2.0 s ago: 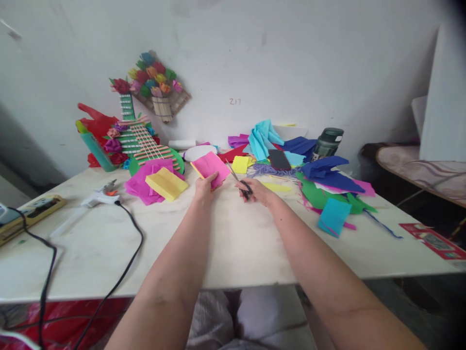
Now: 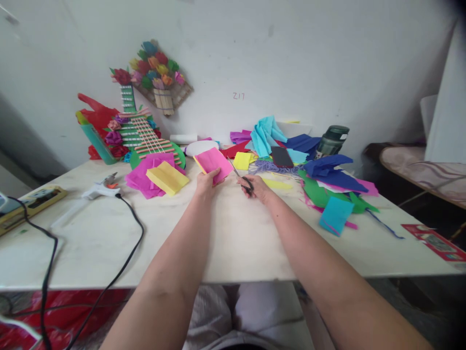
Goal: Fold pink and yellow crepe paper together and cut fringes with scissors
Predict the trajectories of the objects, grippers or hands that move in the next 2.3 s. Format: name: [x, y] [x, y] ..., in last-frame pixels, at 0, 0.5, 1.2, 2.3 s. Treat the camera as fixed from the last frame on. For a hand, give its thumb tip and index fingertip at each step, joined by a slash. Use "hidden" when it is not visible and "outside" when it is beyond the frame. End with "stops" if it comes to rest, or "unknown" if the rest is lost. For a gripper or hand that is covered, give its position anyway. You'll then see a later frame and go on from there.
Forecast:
black-handled scissors: [242, 181] [242, 179] hidden [255, 187]
pink crepe paper square: [215, 164] [215, 165] [215, 162] [232, 166]
folded yellow crepe paper: [199, 165] [199, 166] [199, 165] [216, 166]
left hand: [221, 169]/[217, 167] [220, 168]/[216, 167] [221, 167]/[217, 166] [238, 175]/[235, 173]

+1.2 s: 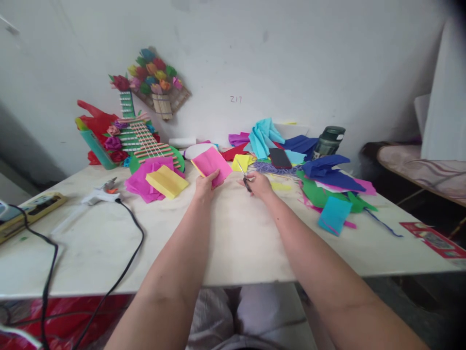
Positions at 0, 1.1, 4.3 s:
black-handled scissors: hidden [254, 189] [283, 189]
pink crepe paper square: [213, 165] [231, 169] [235, 182]
folded yellow crepe paper: [198, 168] [214, 169] [167, 170]
left hand: [220, 170]/[216, 169] [237, 178]/[234, 175] [155, 166]/[153, 167]

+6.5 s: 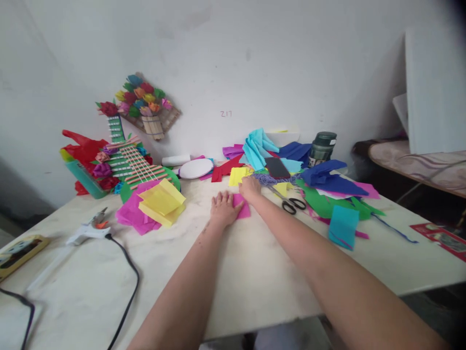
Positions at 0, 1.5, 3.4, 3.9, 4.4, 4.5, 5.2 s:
pink crepe paper square: [240, 206] [240, 224] stops
long yellow crepe paper strip: [237, 176] [230, 184] [235, 194] [240, 194] [241, 195] [239, 194] [234, 190]
left hand: [242, 203]/[232, 194] [232, 188]/[231, 183] [232, 194]/[231, 192] [233, 191]/[232, 192] [231, 192]/[230, 191] [233, 193]/[231, 191] [224, 189]/[222, 184]
right hand: [240, 183]/[242, 183] [238, 188]/[241, 188] [237, 191]/[236, 190] [243, 186]/[240, 187] [237, 190]/[239, 188] [236, 190]/[238, 186] [235, 189]/[237, 196]

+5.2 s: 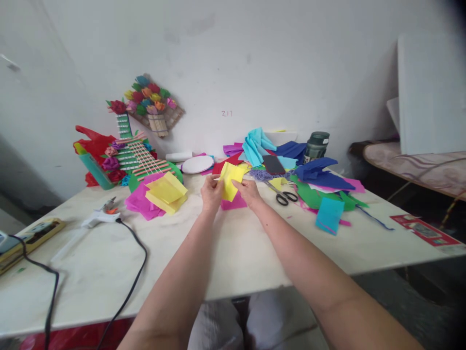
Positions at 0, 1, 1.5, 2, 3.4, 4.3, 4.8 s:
long yellow crepe paper strip: [232, 181] [230, 190] [228, 187] [225, 190] [226, 185] [227, 186] [228, 182]
left hand: [223, 181]/[221, 177] [221, 188]/[226, 185] [219, 184]/[221, 184] [224, 185]/[220, 185] [216, 178]/[215, 186] [213, 182]/[213, 182] [206, 181]/[208, 188]
right hand: [232, 181]/[234, 188] [231, 180]/[229, 185] [234, 185]/[236, 187] [236, 186]/[238, 189] [239, 181]/[239, 179] [246, 178]/[244, 179] [257, 180]/[250, 176]

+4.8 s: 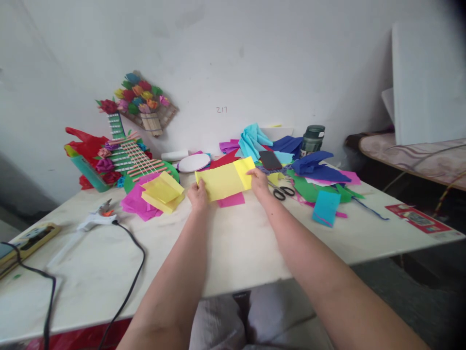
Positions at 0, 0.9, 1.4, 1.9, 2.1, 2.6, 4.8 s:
long yellow crepe paper strip: [225, 180] [225, 179] [229, 177] [230, 177] [233, 176] stops
right hand: [254, 176]/[247, 173] [252, 176]/[251, 173] [267, 172]/[266, 162] [266, 169]/[266, 166] [274, 168]/[271, 170] [280, 167]/[276, 170] [284, 166]/[280, 169]

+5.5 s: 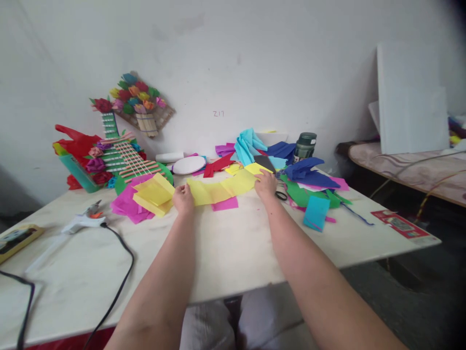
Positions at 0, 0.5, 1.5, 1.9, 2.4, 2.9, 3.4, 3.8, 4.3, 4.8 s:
pink crepe paper square: [225, 204] [225, 204] [225, 204] [225, 204] [225, 204] [211, 210] [211, 202] [227, 182] [222, 192] [225, 195]
long yellow crepe paper strip: [227, 188] [233, 182] [236, 190] [237, 188] [238, 190] [243, 186] [243, 186] [240, 195] [245, 188] [245, 189]
left hand: [187, 184]/[189, 188] [187, 185]/[188, 188] [187, 186]/[188, 189] [190, 188]/[191, 190] [193, 187]/[193, 188] [200, 190]/[199, 186] [202, 194]/[203, 183] [202, 199]/[207, 184] [203, 198]/[207, 182] [199, 201]/[204, 186]
right hand: [259, 181]/[254, 178] [268, 172]/[275, 164] [237, 189]/[239, 182] [241, 189]/[241, 180] [238, 186]/[236, 181] [207, 214]/[213, 210] [214, 198]/[217, 204] [236, 171]/[232, 170] [212, 203]/[211, 197] [211, 210]/[209, 199]

